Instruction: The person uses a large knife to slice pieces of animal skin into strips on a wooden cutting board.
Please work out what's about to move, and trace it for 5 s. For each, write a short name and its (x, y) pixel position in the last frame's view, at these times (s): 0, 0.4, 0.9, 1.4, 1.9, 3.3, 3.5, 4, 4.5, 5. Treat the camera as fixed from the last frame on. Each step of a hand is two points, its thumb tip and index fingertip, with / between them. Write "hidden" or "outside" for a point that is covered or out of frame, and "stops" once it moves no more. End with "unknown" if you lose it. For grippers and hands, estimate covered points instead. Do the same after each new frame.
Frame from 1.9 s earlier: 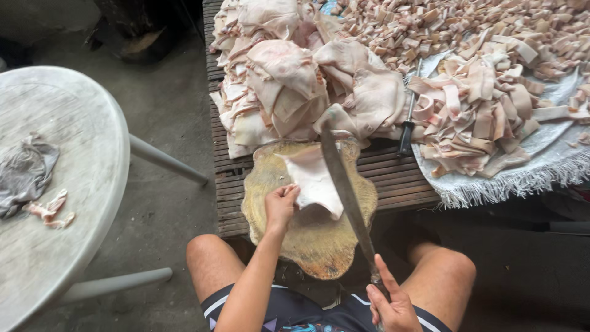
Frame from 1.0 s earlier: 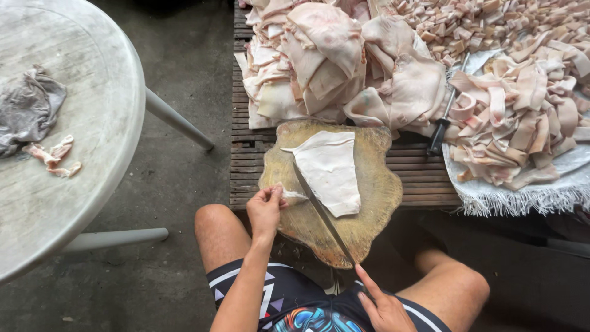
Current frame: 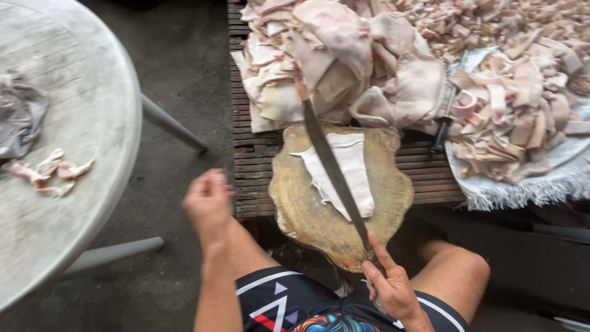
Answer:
large machete knife: (339, 184) (392, 206) (393, 209) (392, 216) (373, 188) (398, 152) (379, 194) (421, 156) (354, 204) (344, 207)
white sheet of animal skin: (343, 173) (345, 178) (398, 201) (360, 214) (344, 211) (337, 211) (337, 215) (329, 217) (319, 213) (314, 216)
left hand: (217, 180)/(219, 176) (345, 159)/(330, 139) (395, 187)/(387, 181) (326, 202)/(323, 200) (310, 205)/(307, 196) (305, 209)/(305, 200) (306, 208)/(305, 199) (304, 208)/(303, 198) (295, 201)/(292, 191) (291, 205)/(289, 197)
right hand: (366, 269)/(370, 235) (395, 266)/(406, 239) (400, 261)/(406, 237) (395, 264)/(400, 239) (388, 262)/(392, 235) (415, 297)/(437, 276) (391, 278)/(394, 260) (424, 310)/(453, 290) (378, 272)/(379, 244) (366, 286)/(371, 257)

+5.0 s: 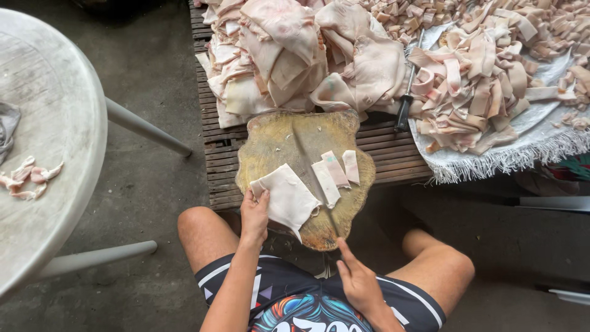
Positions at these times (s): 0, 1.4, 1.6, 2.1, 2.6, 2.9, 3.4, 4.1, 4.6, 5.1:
large machete knife: (318, 189) (402, 131) (322, 183) (331, 159) (339, 169) (309, 187) (328, 189) (310, 175) (312, 183) (310, 164)
white sheet of animal skin: (288, 198) (308, 190) (306, 187) (302, 191) (298, 188) (297, 191) (287, 184) (298, 207) (286, 197) (290, 183)
left hand: (270, 190)/(268, 183) (282, 192)/(280, 191) (281, 189)/(280, 189) (281, 190)/(281, 188) (279, 192)/(281, 185) (279, 189)/(280, 187) (281, 190)/(283, 189) (302, 228)/(307, 234) (290, 222)/(295, 227) (278, 189)/(276, 190)
right hand: (340, 263)/(345, 236) (370, 268)/(377, 257) (349, 247)/(348, 220) (352, 268)/(361, 246) (357, 245)/(360, 217) (341, 260)/(344, 231) (350, 253)/(357, 226) (345, 272)/(347, 242) (340, 256)/(340, 231) (352, 280)/(360, 255)

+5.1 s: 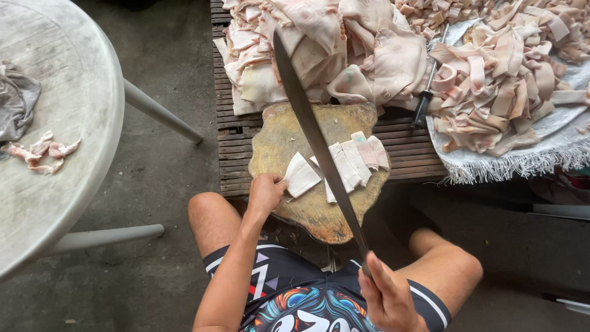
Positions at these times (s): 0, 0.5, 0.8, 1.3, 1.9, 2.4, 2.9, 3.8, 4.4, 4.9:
large machete knife: (324, 157) (329, 175) (301, 179) (413, 161) (422, 165) (439, 167) (423, 160) (406, 166) (510, 152) (477, 137)
bunch of white skin strips: (353, 162) (353, 162) (353, 162) (356, 160) (367, 161) (344, 160) (327, 159) (317, 156) (483, 76) (483, 76)
left hand: (287, 181)/(285, 182) (281, 174)/(281, 173) (271, 177)/(271, 168) (368, 155)/(335, 134) (367, 161)/(330, 141) (375, 165)/(351, 141) (331, 171)/(323, 145) (309, 163)/(307, 142) (422, 84)/(416, 69) (436, 87)/(429, 72)
right hand: (360, 277)/(372, 253) (360, 260)/(363, 230) (338, 255)/(339, 229) (402, 248)/(418, 222) (408, 244)/(426, 221) (413, 234)/(434, 214) (404, 236)/(423, 214) (399, 236)/(413, 213) (455, 212)/(478, 201) (435, 193)/(456, 182)

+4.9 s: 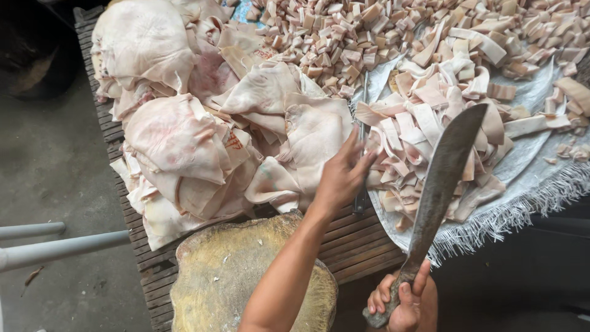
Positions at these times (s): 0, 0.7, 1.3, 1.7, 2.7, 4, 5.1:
large machete knife: (438, 198) (421, 193) (366, 274) (283, 329) (299, 302) outside (278, 320)
pink-blotched sheet of animal skin: hidden (311, 132) (274, 312) (266, 324) (262, 315) (264, 313) (246, 313)
left hand: (365, 162)/(354, 140) (312, 135)/(312, 124) (252, 300)/(255, 290) (242, 318)/(244, 302) (226, 314)/(230, 300) (239, 312)/(240, 304) (226, 316)/(229, 307)
right hand: (407, 289)/(428, 265) (402, 288)/(421, 260) outside outside outside outside outside

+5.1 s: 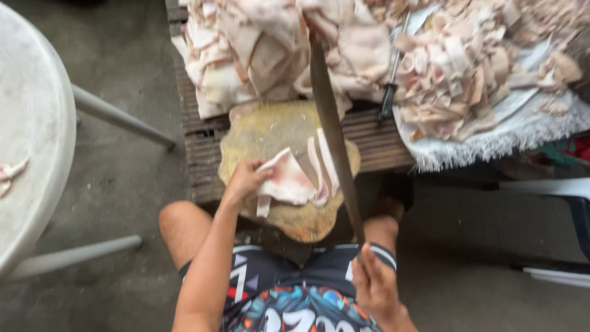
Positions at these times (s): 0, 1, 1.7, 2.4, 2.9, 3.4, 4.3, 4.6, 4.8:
large machete knife: (336, 148) (324, 148) (339, 133) (331, 157) (306, 179) (330, 183) (303, 185) (293, 186) (299, 194)
pink-blotched sheet of animal skin: (288, 180) (301, 187) (296, 181) (298, 182) (293, 172) (273, 172) (252, 207) (288, 201) (292, 196)
left hand: (273, 177)/(275, 174) (281, 187)/(279, 184) (281, 184)/(283, 179) (284, 180)/(287, 172) (286, 178)/(284, 180) (267, 166)/(271, 165) (249, 214)/(251, 200) (277, 207)/(278, 204) (276, 207)/(277, 206)
right hand: (352, 266)/(362, 243) (361, 263)/(368, 233) (362, 253)/(371, 221) (353, 253)/(359, 224) (330, 259)/(333, 233) (349, 265)/(353, 238) (340, 267)/(335, 242) (333, 266)/(331, 241) (325, 262)/(323, 237)

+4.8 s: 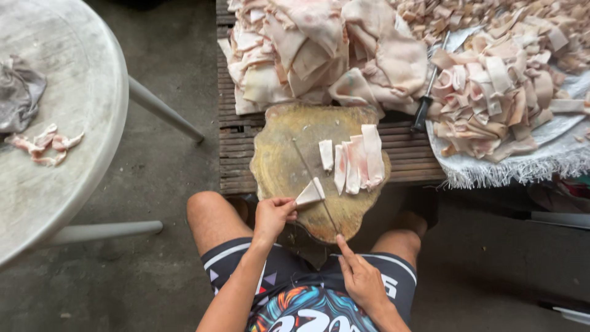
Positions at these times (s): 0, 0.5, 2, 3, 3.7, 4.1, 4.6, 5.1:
large machete knife: (318, 191) (312, 175) (290, 193) (396, 169) (492, 165) (460, 149) (422, 148) (368, 152)
pink-blotched sheet of animal skin: (310, 193) (308, 194) (299, 198) (324, 204) hidden hidden hidden hidden
bunch of pinkish skin strips: (358, 161) (358, 161) (358, 161) (358, 161) (385, 155) (372, 147) (377, 147) (349, 135)
left hand: (293, 203)/(294, 202) (293, 206)/(294, 206) (285, 206)/(285, 205) (330, 208)/(326, 198) (398, 140)/(359, 115) (391, 155)/(375, 122) (364, 161)/(365, 129) (349, 152)/(336, 124)
right hand: (339, 260)/(339, 235) (343, 264)/(344, 240) (328, 259)/(321, 237) (385, 249)/(402, 223) (447, 231)/(470, 215) (425, 215)/(446, 199) (407, 201)/(424, 183) (376, 204)/(383, 181)

